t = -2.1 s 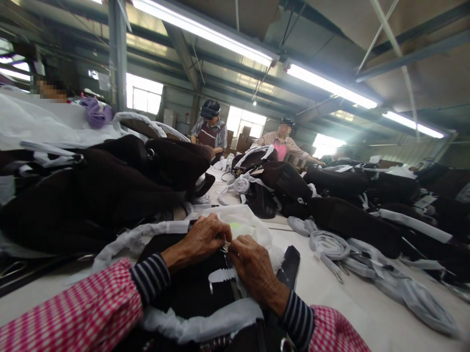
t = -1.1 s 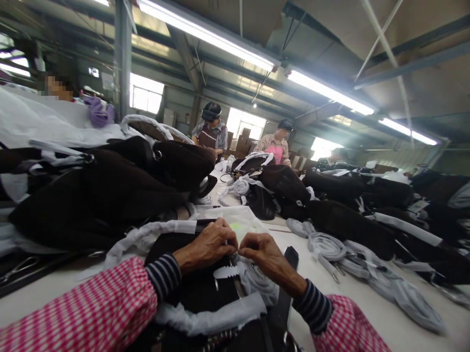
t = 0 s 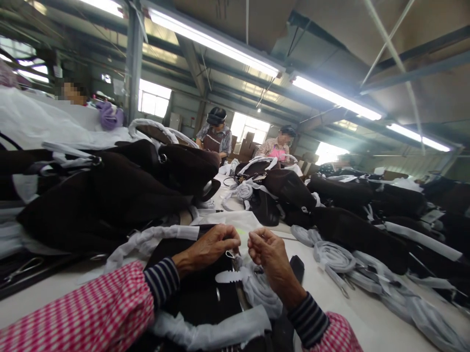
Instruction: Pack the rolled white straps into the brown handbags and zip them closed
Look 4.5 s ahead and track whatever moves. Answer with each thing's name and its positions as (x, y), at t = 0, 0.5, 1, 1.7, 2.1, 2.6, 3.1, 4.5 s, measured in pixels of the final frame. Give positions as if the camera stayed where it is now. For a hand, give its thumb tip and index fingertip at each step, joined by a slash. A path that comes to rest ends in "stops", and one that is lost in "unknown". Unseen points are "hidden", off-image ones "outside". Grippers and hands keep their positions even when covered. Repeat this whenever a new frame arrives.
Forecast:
dark brown handbag: (206, 296) (209, 296) (209, 296) (207, 302) (207, 303) (219, 322) (215, 315) (239, 329)
rolled white strap: (260, 287) (260, 287) (260, 287) (260, 287) (260, 287) (268, 289) (268, 287) (303, 278)
left hand: (241, 243)/(239, 251) (245, 244)/(241, 250) (241, 246)/(238, 251) (239, 245)/(236, 251) (243, 243)/(240, 247) (236, 321)/(246, 332) (219, 329)/(250, 319) (253, 309)/(253, 333)
right hand: (251, 232)/(253, 240) (248, 240)/(251, 248) (245, 244)/(248, 252) (242, 245)/(245, 252) (250, 245)/(250, 250) (292, 320)/(267, 288) (288, 320)/(268, 296) (314, 259)/(311, 272)

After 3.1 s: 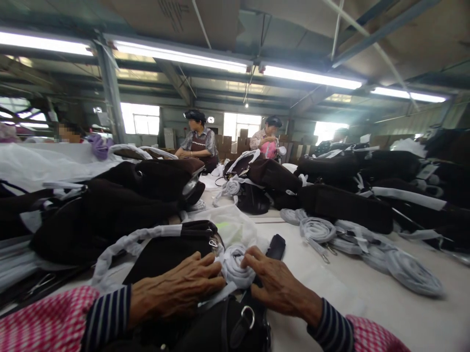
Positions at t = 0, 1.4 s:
rolled white strap: (237, 264) (260, 250)
left hand: (199, 304)/(225, 292) (201, 276)/(205, 295)
right hand: (258, 288)/(242, 272) (276, 234)/(275, 245)

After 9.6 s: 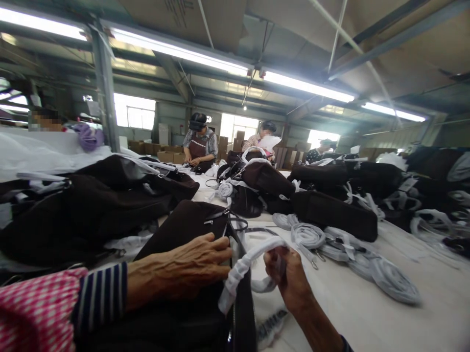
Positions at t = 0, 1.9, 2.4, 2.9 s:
dark brown handbag: (192, 284) (186, 287) (190, 201) (167, 297)
right hand: (272, 245)/(273, 256) (255, 324)/(242, 324) (267, 151)/(275, 165) (243, 221)/(248, 223)

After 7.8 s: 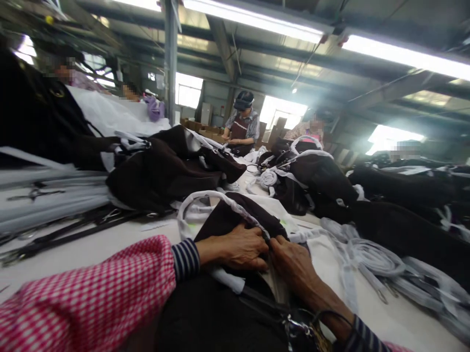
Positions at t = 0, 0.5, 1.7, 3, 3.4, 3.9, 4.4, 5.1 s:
dark brown handbag: (231, 284) (237, 284) (239, 275) (238, 272) (242, 269) stops
left hand: (269, 268)/(263, 263) (269, 265)/(263, 264) (272, 252)/(268, 252) (267, 250)/(268, 251) (266, 269)/(282, 277) (270, 272)/(284, 282) (266, 261)/(274, 268) (264, 259)/(271, 267)
right hand: (278, 249)/(274, 252) (280, 249)/(278, 249) (280, 252)/(279, 252) (292, 279)/(295, 286) (299, 293)/(297, 302) (301, 293)/(298, 299) (330, 275)/(327, 278) (373, 298)/(374, 306)

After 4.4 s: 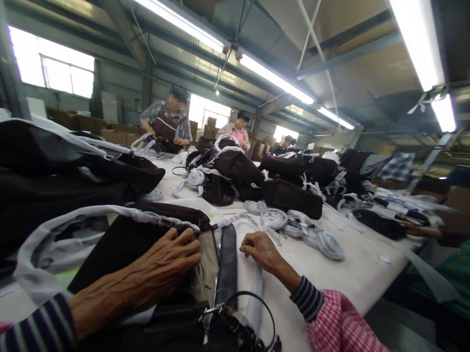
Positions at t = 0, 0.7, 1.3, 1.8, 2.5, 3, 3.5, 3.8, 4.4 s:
dark brown handbag: (154, 290) (157, 287) (152, 295) (120, 340) outside (142, 304) (148, 290) stops
small green tag: hidden hidden hidden hidden outside (263, 291) (194, 234) (195, 252) hidden
left hand: (185, 267)/(195, 269) (185, 265)/(192, 270) (176, 264)/(186, 268) (169, 250)/(169, 244) (152, 234)/(142, 227) (171, 258)/(184, 258) (175, 256)/(185, 264) (171, 255)/(181, 263) (175, 252)/(186, 249)
right hand: (244, 248)/(244, 252) (262, 252)/(265, 256) (249, 246)/(251, 251) (255, 281)/(258, 290) outside (266, 291)/(274, 305) (197, 243)/(204, 250) (196, 258)/(206, 261) (191, 262)/(188, 264)

